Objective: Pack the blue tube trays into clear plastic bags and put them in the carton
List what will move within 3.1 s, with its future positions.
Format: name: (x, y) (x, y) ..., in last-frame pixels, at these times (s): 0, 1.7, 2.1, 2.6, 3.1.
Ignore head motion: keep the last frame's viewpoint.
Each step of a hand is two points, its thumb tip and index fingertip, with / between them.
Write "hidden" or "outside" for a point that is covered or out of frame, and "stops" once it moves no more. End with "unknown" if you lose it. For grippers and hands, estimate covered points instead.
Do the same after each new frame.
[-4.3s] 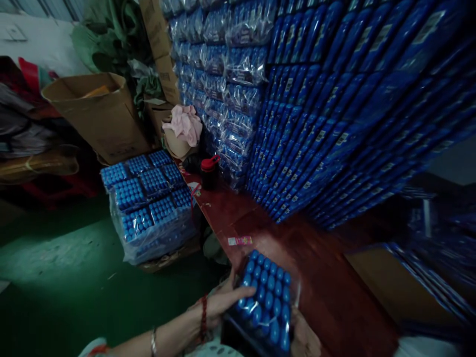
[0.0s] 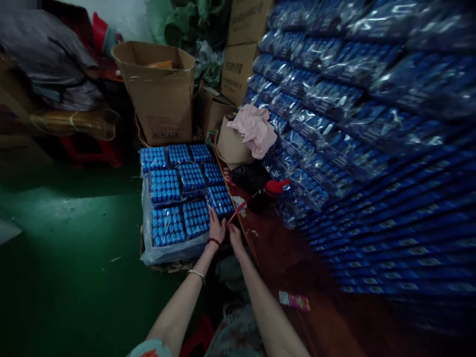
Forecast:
bagged tray of blue tubes: (219, 201) (262, 227) hidden hidden hidden
right hand: (227, 224)/(223, 226) outside outside outside outside

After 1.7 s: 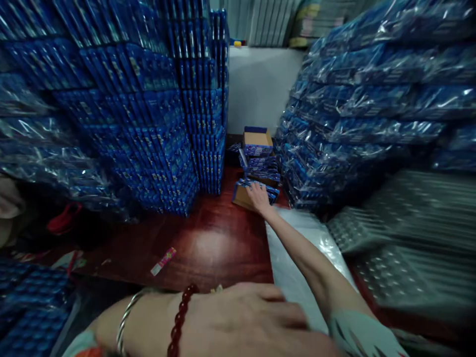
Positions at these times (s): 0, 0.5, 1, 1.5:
blue-edged cardboard tray: (248, 196) (243, 214) (215, 262) (224, 226)
blue-edged cardboard tray: hidden (274, 221) (265, 208) (265, 208)
right hand: (251, 193)/(247, 189) (261, 206)/(256, 200) (239, 263)/(232, 250) (234, 210)/(232, 207)

